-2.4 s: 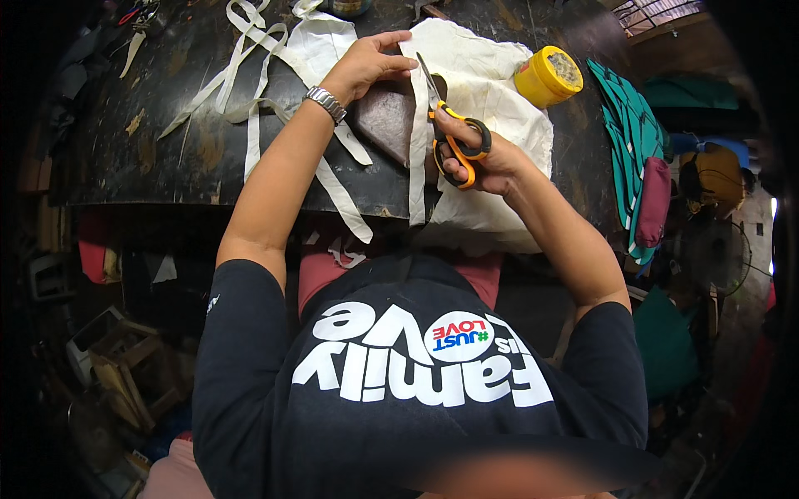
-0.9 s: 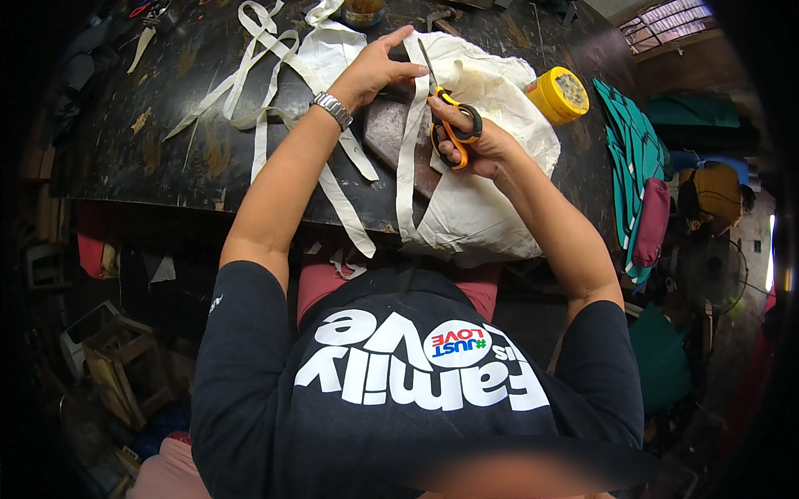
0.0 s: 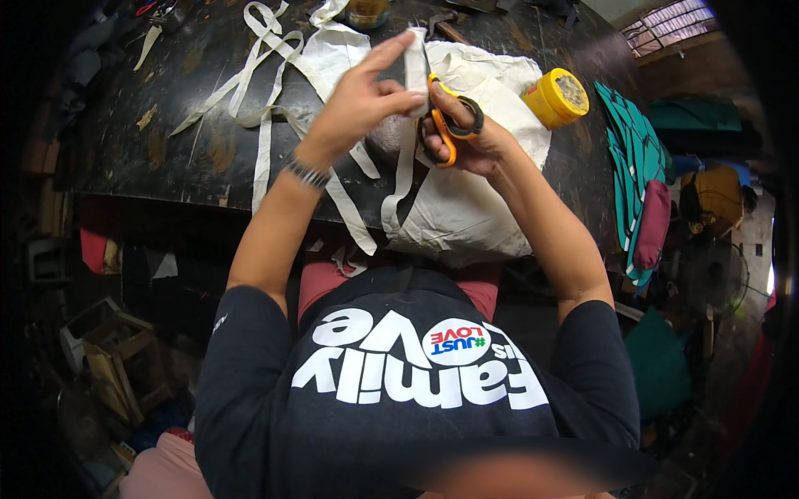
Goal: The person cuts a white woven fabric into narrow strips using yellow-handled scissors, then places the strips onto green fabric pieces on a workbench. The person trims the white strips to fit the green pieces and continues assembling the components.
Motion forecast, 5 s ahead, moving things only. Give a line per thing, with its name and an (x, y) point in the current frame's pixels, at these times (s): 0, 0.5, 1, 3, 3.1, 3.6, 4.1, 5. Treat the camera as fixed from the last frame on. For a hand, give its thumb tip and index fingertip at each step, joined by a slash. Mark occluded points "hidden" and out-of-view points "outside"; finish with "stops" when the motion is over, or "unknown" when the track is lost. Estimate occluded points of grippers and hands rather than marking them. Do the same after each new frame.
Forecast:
yellow-handled scissors: (438, 100) (391, 240) (399, 253) (498, 246) (499, 249) (497, 305) (531, 278) (562, 108)
white woven fabric sheet: (481, 156) (480, 162) (480, 162) (481, 176) (483, 177) (483, 187) (501, 180) (497, 158)
narrow white fabric strip: (406, 143) (192, 322) (312, 218) (280, 155) stops
right hand: (435, 85)/(421, 119) (408, 288)/(396, 279) (401, 294)/(391, 271) (473, 286)/(476, 275) (476, 284)/(479, 277) (478, 330)/(484, 326) (514, 299)/(515, 298) (548, 118)/(575, 116)

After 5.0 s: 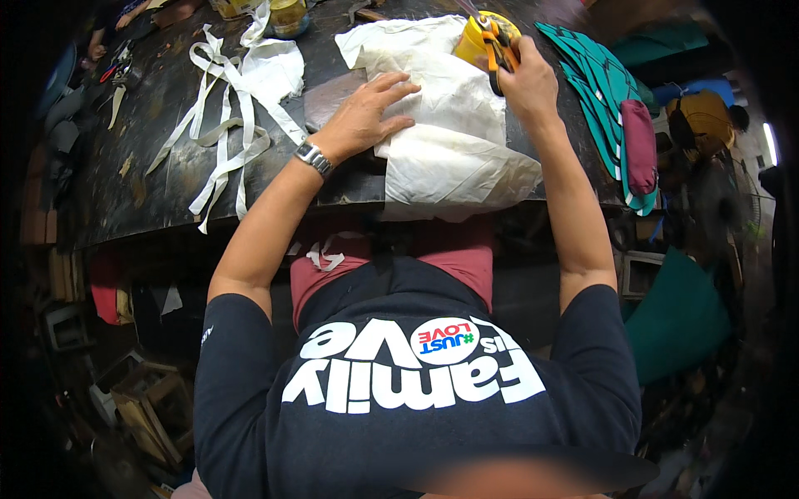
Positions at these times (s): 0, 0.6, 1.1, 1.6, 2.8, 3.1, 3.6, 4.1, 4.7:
yellow-handled scissors: (492, 45) (482, 19) (508, 58) (477, 257) (499, 325) (498, 326) (494, 303) (494, 301) (480, 267)
white woven fabric sheet: (447, 115) (451, 111) (461, 115) (464, 136) (494, 204) (493, 205) (494, 195) (494, 186) (489, 171)
yellow plastic jar: (482, 40) (468, 22) hidden hidden hidden hidden hidden hidden hidden
left hand: (408, 118)/(413, 89) (420, 81)/(420, 64) (399, 176)/(401, 131) (399, 191)/(396, 143) (477, 283)/(481, 222) (480, 283)/(482, 219) (479, 289)/(474, 207) (472, 245)/(478, 214) (467, 245)/(456, 176)
right hand: (481, 59)/(509, 50) (474, 2)/outside (481, 53)/(484, 47) (477, 289)/(477, 289) (492, 358)/(491, 345) (488, 356)/(490, 350) (493, 328)/(492, 337) (489, 325)/(489, 332) (481, 282)/(475, 305)

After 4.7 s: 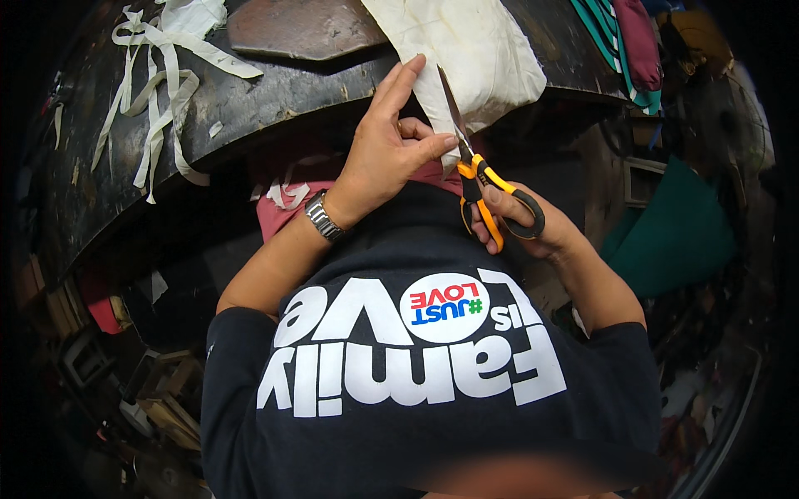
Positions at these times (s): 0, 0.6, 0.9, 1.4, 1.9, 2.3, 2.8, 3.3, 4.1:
yellow-handled scissors: (472, 166) (466, 162) (446, 127) (447, 130) (432, 95) (429, 91) (404, 63) (396, 36) outside
white woven fabric sheet: (464, 40) (453, 22) (446, 10) (439, 6) outside outside outside outside outside
narrow white fabric strip: hidden hidden hidden hidden hidden (381, 70) (381, 64) (377, 57) (367, 40)
left hand: (452, 141)/(424, 60) (425, 97)/(409, 44) (428, 105)/(394, 33) (410, 83)/(382, 31) (404, 64)/(378, 8) (386, 40)/(370, 0) (386, 45)/outside (360, 9)/outside outside
right hand: (477, 184)/(474, 214) (464, 188)/(475, 211) (454, 140)/(455, 183) (448, 149)/(459, 185) (437, 107)/(444, 152) (432, 104)/(439, 141) (410, 66)/(423, 116) (397, 31)/(407, 79) outside/(386, 38)

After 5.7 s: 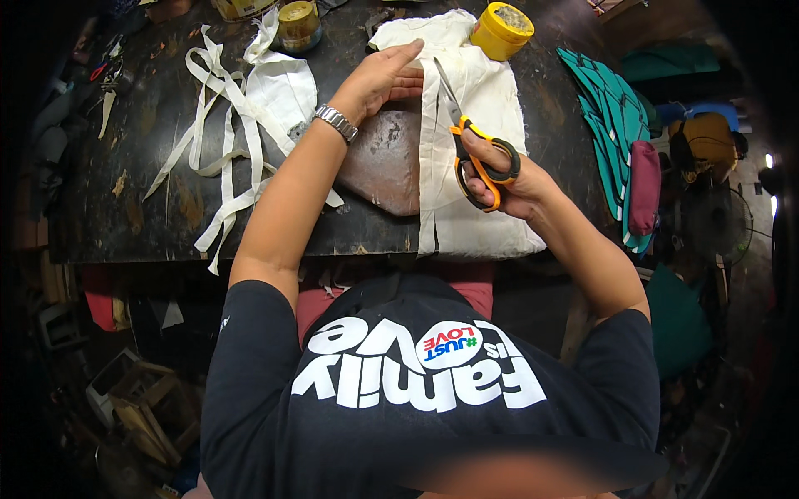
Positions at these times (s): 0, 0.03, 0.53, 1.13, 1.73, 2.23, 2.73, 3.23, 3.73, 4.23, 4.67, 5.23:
yellow-handled scissors: (463, 130) (465, 129) (462, 139) (447, 122) (438, 103) (443, 93) (435, 83) (427, 66) (428, 69) (414, 62) (411, 59) (399, 49)
narrow white fabric strip: (428, 168) (429, 167) (422, 161) (424, 163) (419, 158) (418, 151) (413, 146) (410, 138) (410, 135) (408, 133) stops
left hand: (426, 55)/(421, 53) (427, 53)/(421, 48) (431, 85)/(421, 43) (427, 92)/(406, 48) (420, 75)/(398, 30) (416, 51)/(402, 26) (414, 61)/(392, 27) (403, 46)/(381, 11) (391, 28)/(375, 12) (392, 41)/(367, 4) (384, 30)/(366, 8) (380, 32)/(363, 7)
right hand: (465, 128)/(466, 163) (468, 130)/(469, 165) (463, 147)/(467, 176) (443, 121)/(449, 151) (438, 95)/(445, 138) (434, 90)/(452, 128) (426, 77)/(448, 113) (419, 56)/(438, 97) (413, 67)/(440, 96) (403, 50)/(427, 86) (397, 57)/(425, 86) (385, 48)/(408, 71)

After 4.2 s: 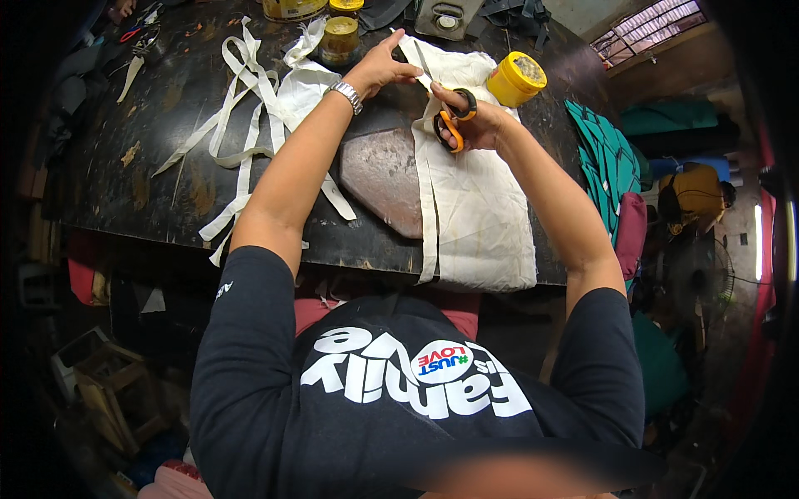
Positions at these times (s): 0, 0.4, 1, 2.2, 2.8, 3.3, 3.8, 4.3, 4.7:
yellow-handled scissors: (439, 97) (437, 94) (428, 82) (422, 238) (427, 294) (441, 303) (438, 297) (456, 294) (486, 328)
narrow white fabric strip: (422, 162) (422, 158) (419, 159) (366, 170) (394, 180) (349, 272) (167, 67) (156, 216) (206, 187)
left hand: (420, 73)/(402, 33) (414, 61)/(400, 37) (411, 62)/(398, 34) (346, 195)/(353, 161) (373, 266)/(383, 242) (244, 312)/(231, 268) unknown
right hand: (433, 84)/(447, 121) (426, 90)/(445, 121) (417, 79)/(432, 104) (426, 273)/(420, 265) (422, 331)/(426, 317) (435, 338)/(436, 327) (429, 333)/(431, 321) (445, 326)/(442, 318) (478, 354)/(470, 350)

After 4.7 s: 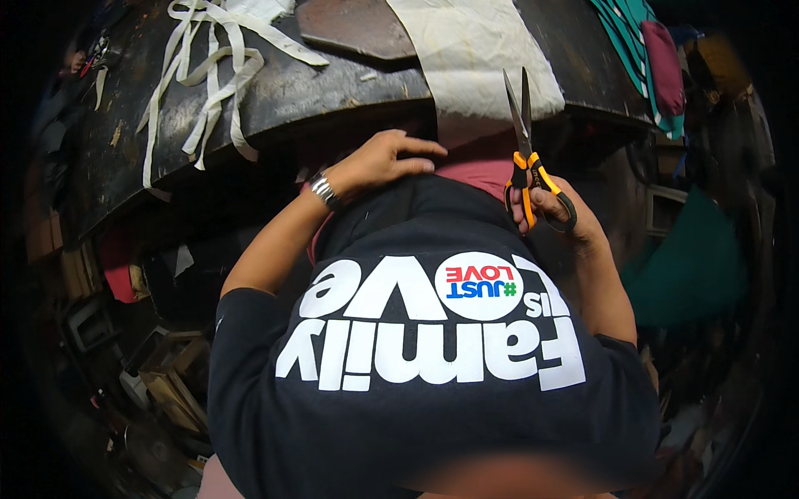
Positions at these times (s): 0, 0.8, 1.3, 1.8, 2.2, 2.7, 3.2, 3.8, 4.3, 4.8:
yellow-handled scissors: (527, 160) (542, 242) (543, 253) (535, 228) (532, 227) (523, 201) (523, 193) (513, 171) (497, 138) (488, 139)
white woven fabric sheet: (474, 44) (505, 81) (513, 96) (508, 83) (504, 77) (502, 70) (499, 57) (498, 52) (488, 40) (483, 43)
left hand: (430, 172)/(442, 155) (512, 191)/(516, 127) (516, 208)/(520, 124) (518, 213)/(499, 111) (512, 200)/(500, 109) (508, 175)/(481, 89) (489, 134)/(481, 81) (488, 140)/(464, 74) (471, 108)/(440, 48) (464, 108)/(433, 46)
right hand: (526, 192)/(516, 196) (549, 274)/(536, 272) (535, 290)/(534, 282) (533, 261)/(530, 265) (526, 257)/(528, 265) (525, 225)/(526, 249) (524, 216)/(526, 240) (516, 187)/(518, 217) (503, 148)/(499, 184) (499, 153)/(491, 191)

